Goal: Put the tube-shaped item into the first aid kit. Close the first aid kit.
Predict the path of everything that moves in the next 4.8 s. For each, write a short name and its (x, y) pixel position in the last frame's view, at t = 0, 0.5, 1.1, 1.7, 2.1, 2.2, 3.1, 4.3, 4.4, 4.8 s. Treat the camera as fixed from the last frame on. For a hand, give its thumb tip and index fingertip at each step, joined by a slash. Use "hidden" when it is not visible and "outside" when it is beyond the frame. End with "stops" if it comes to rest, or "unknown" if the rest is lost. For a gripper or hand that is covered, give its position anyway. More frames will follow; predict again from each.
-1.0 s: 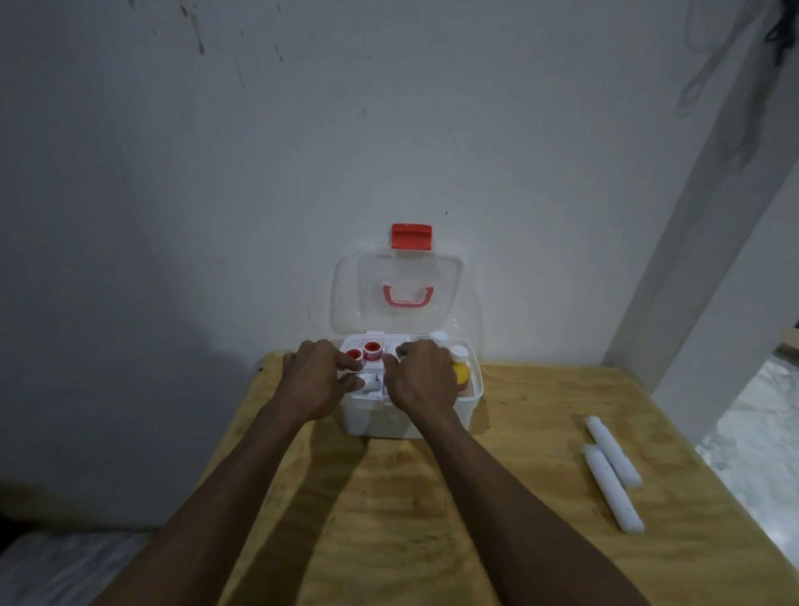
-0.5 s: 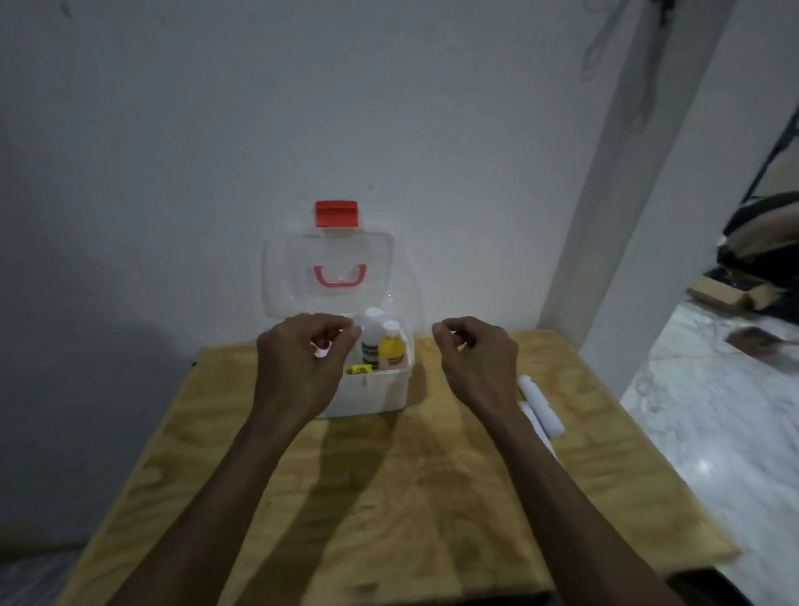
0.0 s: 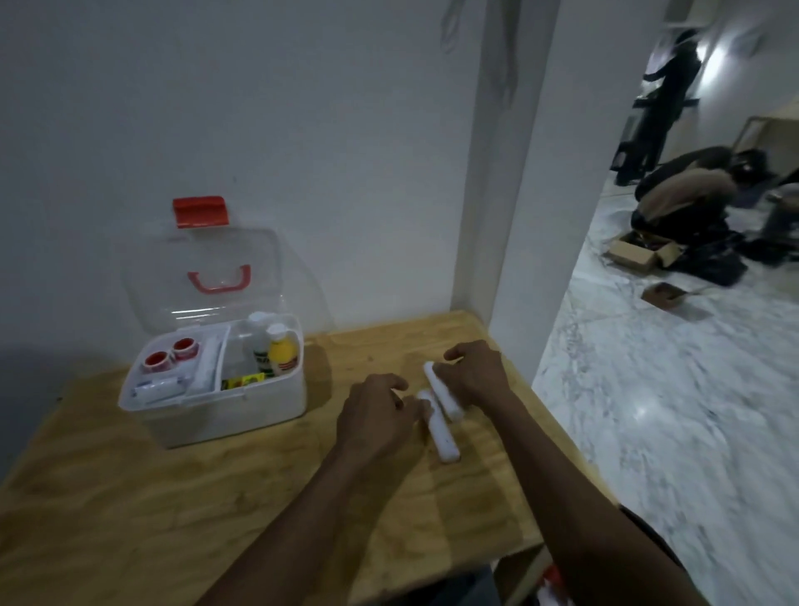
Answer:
white tube-shaped roll: (438, 426) (443, 427) (420, 406) (243, 312) (243, 341) (250, 349) (261, 366) stops
white tube-shaped roll: (443, 391) (456, 394) (441, 377) (317, 319) (276, 334) (279, 344) (284, 363) stops
left hand: (430, 396)/(407, 381) (450, 405)/(432, 395) (424, 383)/(416, 366) (245, 301)/(229, 277) (246, 327)/(232, 308) (253, 337)/(241, 317) (262, 360)/(259, 338) (147, 276)/(103, 259) (139, 266)/(90, 254) (126, 247)/(113, 249)
right hand: (433, 363)/(445, 357) (437, 366)/(449, 366) (434, 345)/(435, 338) (327, 283)/(331, 273) (278, 305)/(281, 295) (279, 315)/(282, 306) (282, 348)/(289, 334) (265, 250)/(289, 235) (260, 239)/(292, 223) (257, 221)/(284, 215)

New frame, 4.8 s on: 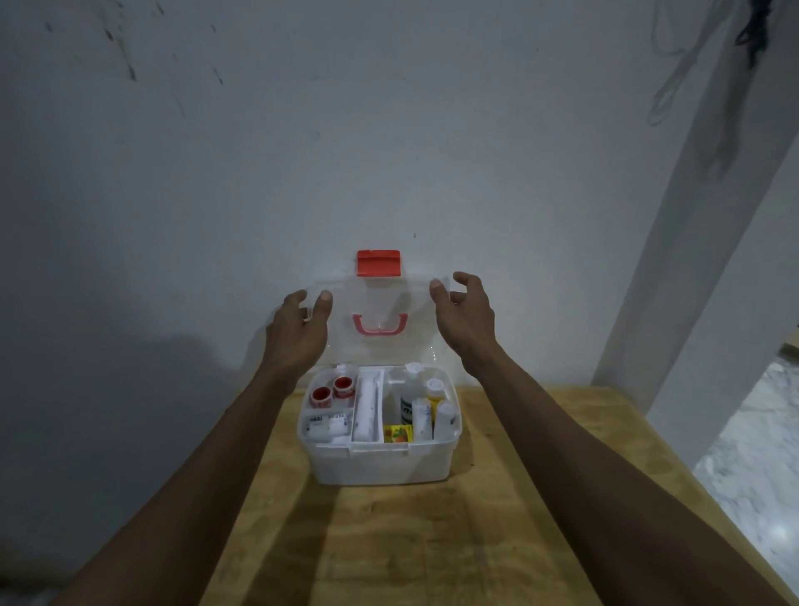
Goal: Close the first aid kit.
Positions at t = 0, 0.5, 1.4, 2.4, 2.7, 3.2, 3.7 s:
first aid kit with clear lid and red latch: (380, 374) (380, 401) (379, 427) (379, 418) (378, 398) stops
left hand: (325, 292)/(305, 289) (324, 318)/(307, 314) (344, 406)/(324, 378) (370, 436)/(328, 373) (369, 410)/(332, 355) (369, 403)/(333, 349) (377, 400)/(327, 345)
right hand: (437, 279)/(454, 273) (443, 311)/(437, 320) (409, 402)/(430, 389) (386, 431)/(427, 373) (386, 405)/(424, 355) (385, 398)/(424, 351) (392, 404)/(436, 344)

